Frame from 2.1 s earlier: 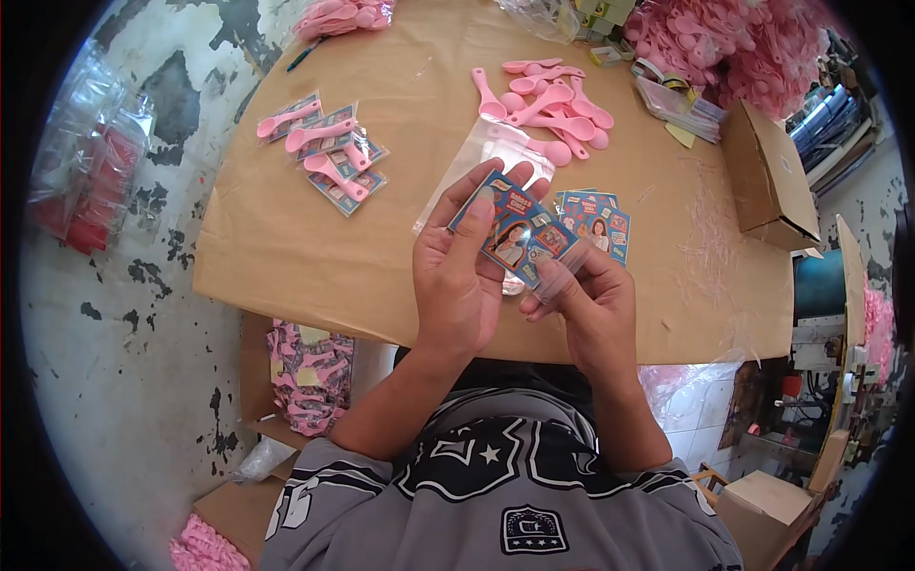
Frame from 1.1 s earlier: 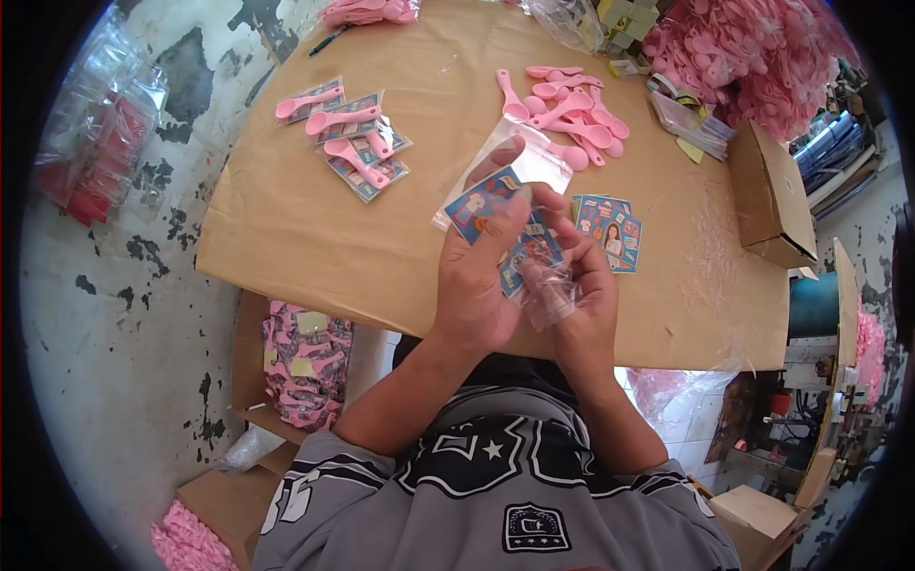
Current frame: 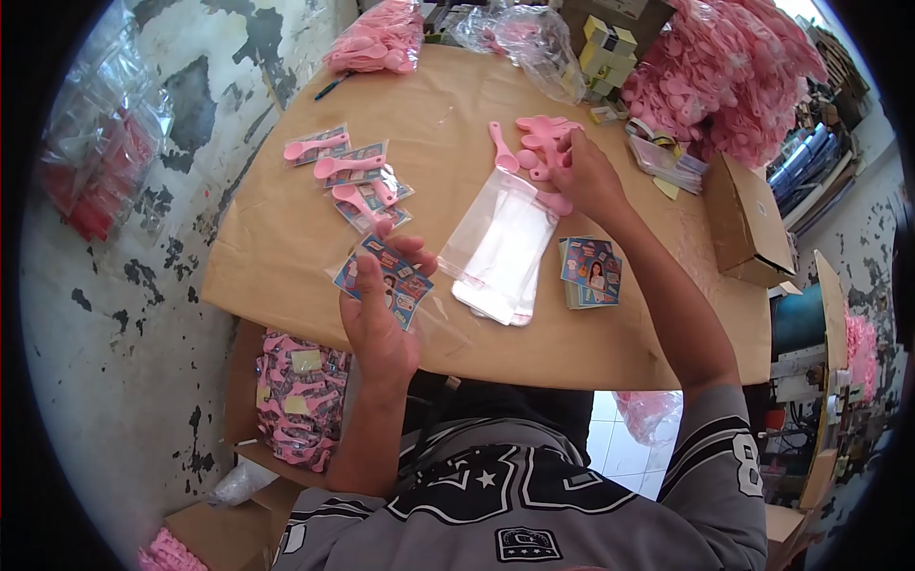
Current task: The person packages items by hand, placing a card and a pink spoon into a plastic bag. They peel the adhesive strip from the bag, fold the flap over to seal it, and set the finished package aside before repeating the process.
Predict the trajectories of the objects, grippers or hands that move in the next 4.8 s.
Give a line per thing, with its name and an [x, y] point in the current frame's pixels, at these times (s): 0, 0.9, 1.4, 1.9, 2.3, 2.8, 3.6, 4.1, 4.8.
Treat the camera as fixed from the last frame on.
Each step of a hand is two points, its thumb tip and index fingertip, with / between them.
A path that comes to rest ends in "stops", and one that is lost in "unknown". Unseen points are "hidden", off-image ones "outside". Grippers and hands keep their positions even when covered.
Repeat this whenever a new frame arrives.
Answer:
blue picture card: [383, 281] [374, 257] [425, 257] [496, 280] [472, 261] [537, 280] [523, 322] [543, 329] [531, 308]
clear plastic bag: [397, 291] [392, 264] [447, 272] [512, 297] [485, 276] [562, 289] [530, 307] [544, 321] [533, 304]
pink plastic spoon: [555, 151] [547, 317] [506, 318] [508, 272] [478, 251] [551, 283] [550, 293] [564, 308] [546, 279]
left hand: [357, 258]/[386, 225] [301, 267]/[339, 213] [375, 256]/[421, 206] [485, 245]/[525, 222] [469, 214]/[506, 206] [493, 231]/[529, 225] [563, 305]/[554, 237] [577, 314]/[573, 257] [557, 281]/[561, 256]
right hand: [554, 167]/[561, 148] [578, 347]/[571, 327] [560, 355]/[549, 324] [542, 330]/[562, 312] [585, 343]/[588, 325] [585, 309]/[592, 279] [593, 261]/[604, 239] [648, 247]/[658, 237] [590, 290]/[579, 276]

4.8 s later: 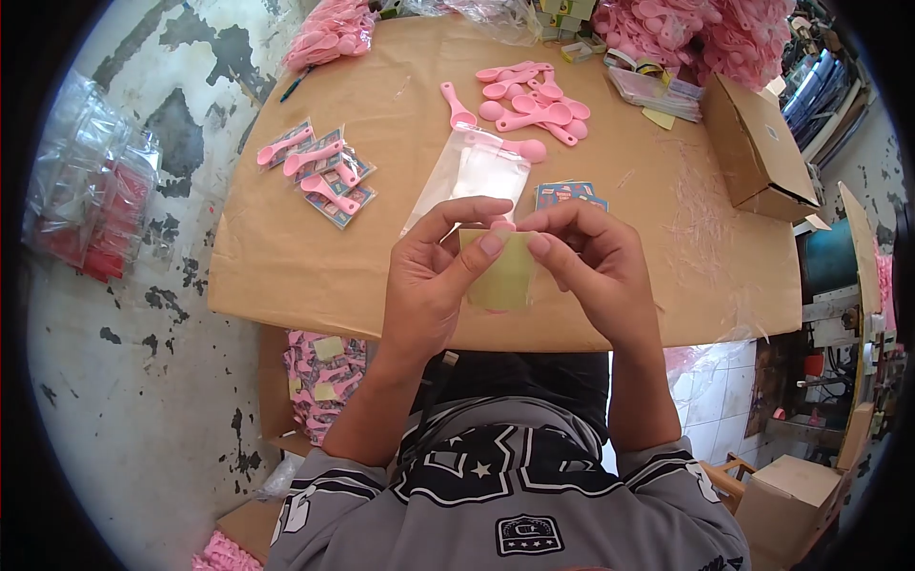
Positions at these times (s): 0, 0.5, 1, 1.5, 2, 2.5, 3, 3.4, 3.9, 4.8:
blue picture card: [497, 268] [519, 274] [522, 284] [464, 250] [307, 163] stops
clear plastic bag: [499, 264] [519, 270] [522, 279] [470, 246] [307, 163] stops
pink plastic spoon: [502, 236] [520, 257] [520, 270] [468, 242] [306, 162] stops
blue picture card: [572, 200] [572, 200] [572, 200] [572, 200] [572, 200] [566, 218] [567, 222] [567, 222] [576, 217] [602, 196]
clear plastic bag: hidden hidden hidden hidden [446, 192] [446, 192] [446, 192] [463, 196] [430, 182] [435, 182]
left hand: [492, 238]/[499, 208] [497, 248]/[501, 225] [480, 267]/[490, 254] [447, 256]/[455, 224] [314, 363]/[400, 309] outside [457, 336]/[501, 311] [447, 192]/[422, 191] [426, 186]/[409, 177] [427, 173]/[423, 178]
right hand: [537, 242]/[527, 228] [561, 233]/[551, 222] [547, 244]/[543, 237] [617, 215]/[625, 186] [696, 200]/[703, 180] [586, 226]/[606, 188] [660, 196]/[667, 169] [619, 214]/[633, 193] [593, 214]/[602, 201] [633, 195]/[627, 198]

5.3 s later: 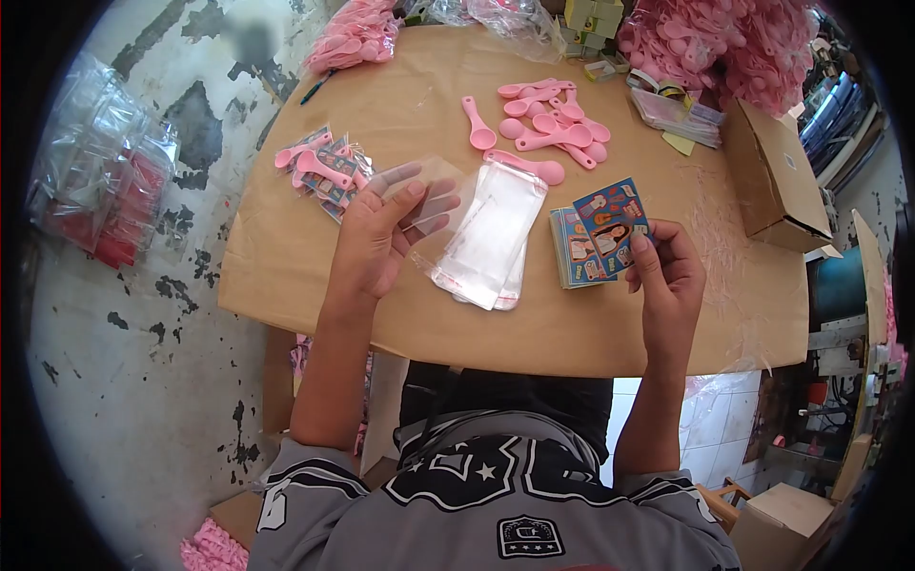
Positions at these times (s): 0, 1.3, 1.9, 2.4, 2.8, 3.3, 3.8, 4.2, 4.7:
blue picture card: [613, 227] [497, 226] [477, 264] [445, 250] [378, 257] [382, 257] [365, 240] [375, 222] [467, 244]
clear plastic bag: [425, 214] [491, 223] [484, 268] [450, 258] [396, 265] [398, 266] [377, 243] [391, 225] [482, 259]
pink plastic spoon: [556, 138] [556, 138] [556, 138] [556, 138] [556, 138] [548, 141] [583, 122] [549, 248] [464, 242]
left hand: [417, 184]/[423, 169] [492, 215]/[493, 194] [467, 219]/[441, 146] [441, 219]/[449, 170] [342, 215]/[359, 192] [335, 226]/[364, 197] [317, 219]/[338, 190] [317, 209]/[342, 176] [412, 214]/[450, 183]
right hand: [640, 237]/[636, 232] [546, 257]/[549, 246] [509, 282]/[509, 283] [489, 282]/[503, 267] [614, 263]/[604, 258] [559, 152]/[547, 135] [568, 125]/[565, 110] [600, 264]/[609, 257] [523, 290]/[547, 267]

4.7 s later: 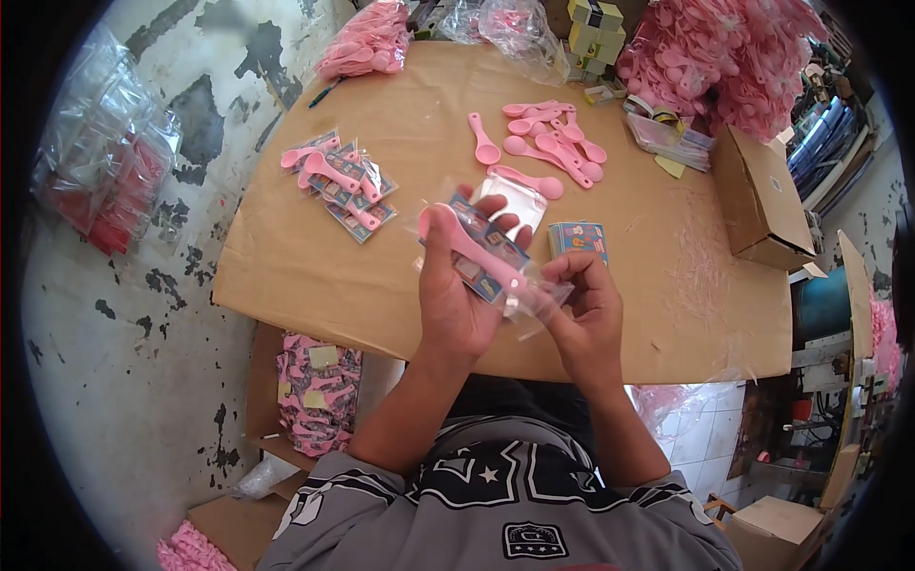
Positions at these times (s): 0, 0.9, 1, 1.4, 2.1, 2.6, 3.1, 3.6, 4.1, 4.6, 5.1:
blue picture card: [478, 248] [476, 257] [483, 261] [525, 271] [525, 286] [529, 298] [533, 293] [541, 298] [517, 275] [534, 273] [534, 272]
clear plastic bag: [490, 263] [484, 277] [491, 278] [525, 265] [531, 264] [537, 275] [541, 274] [548, 276] [518, 269] [534, 269] [534, 270]
pink plastic spoon: [470, 248] [470, 243] [476, 249] [536, 234] [534, 257] [548, 274] [545, 262] [553, 272] [520, 238] [536, 239] [537, 242]
left hand: [430, 216]/[464, 191] [454, 204]/[506, 189] [464, 212]/[515, 201] [510, 244]/[517, 205] [526, 275]/[523, 211] [534, 287]/[540, 227] [534, 274]/[536, 214] [539, 283]/[550, 222] [509, 251]/[516, 223] stops
right hand: [527, 294]/[550, 273] [509, 297]/[487, 275] [511, 295]/[488, 281] [538, 265]/[552, 211] [559, 227]/[561, 197] [574, 228]/[576, 209] [590, 232]/[594, 208] [586, 231]/[589, 212] [712, 213]/[716, 201] [560, 253]/[554, 245] [562, 252]/[555, 236]

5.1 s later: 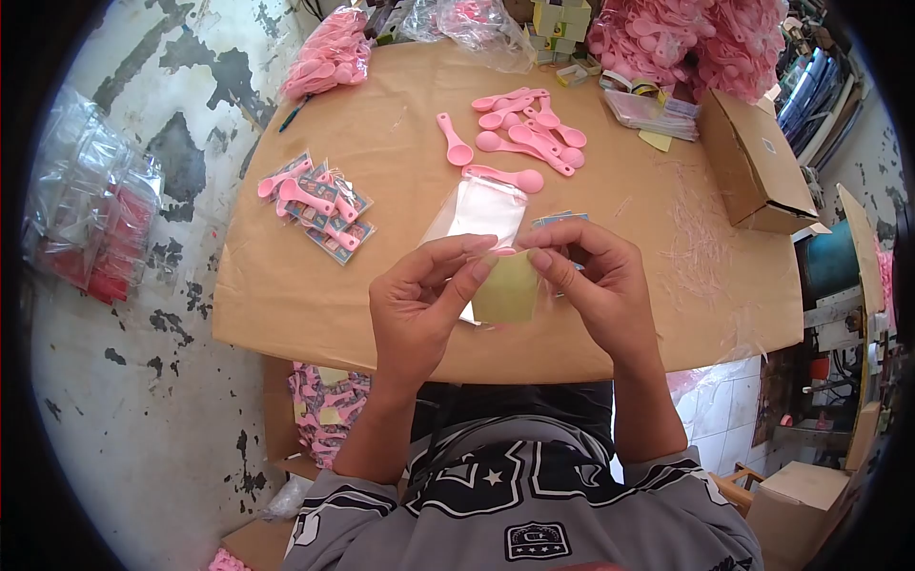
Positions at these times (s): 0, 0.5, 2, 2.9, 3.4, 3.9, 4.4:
blue picture card: [505, 287] [506, 301] [307, 224] [277, 235] stops
clear plastic bag: [505, 284] [506, 294] [307, 224] [277, 235] stops
pink plastic spoon: [505, 254] [504, 283] [306, 223] [285, 224] [268, 236] stops
blue picture card: [563, 230] [563, 230] [563, 230] [563, 230] [578, 246] [637, 220] [511, 278]
clear plastic bag: hidden hidden [442, 246] [442, 246] [448, 238] [398, 187] [387, 233]
left hand: [485, 267]/[483, 237] [468, 284]/[472, 272] [285, 229]/[292, 187] [305, 206]/[312, 169] [432, 245]/[417, 247] [394, 213]/[402, 219] [403, 244]/[406, 227]
right hand: [537, 258]/[529, 240] [546, 271]/[535, 275] [719, 233]/[720, 212] [656, 230]/[657, 208] [577, 248]/[598, 256] [639, 224]/[628, 229] [528, 290]/[527, 274]

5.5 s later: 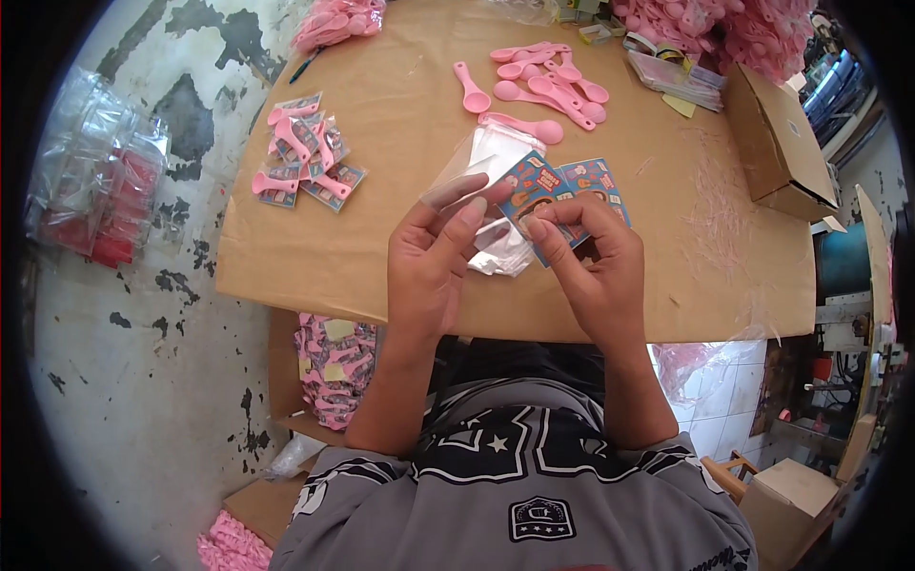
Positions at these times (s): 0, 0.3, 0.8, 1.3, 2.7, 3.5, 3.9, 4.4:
blue picture card: [540, 204] [568, 199] [541, 219] [514, 213] [436, 238] [415, 260] [364, 227] [372, 203]
clear plastic bag: [472, 196] [471, 202] [463, 199] [490, 203] [442, 244] [433, 267] [371, 231] [387, 211]
pink plastic spoon: [470, 89] [470, 89] [470, 89] [470, 89] [470, 89] [446, 74] [438, 110] [509, 246]
left hand: [470, 205]/[481, 176] [446, 199]/[451, 178] [460, 201]/[463, 176] [479, 206]/[479, 178] [410, 196]/[421, 167] [365, 229]/[404, 197] [297, 210]/[331, 175] [306, 185]/[339, 148]
right hand: [536, 228]/[540, 227] [571, 222]/[575, 187] [551, 245]/[554, 215] [555, 241]/[558, 220] [498, 273]/[483, 251] [447, 71]/[436, 58] [477, 88]/[481, 73] [565, 262]/[570, 256]

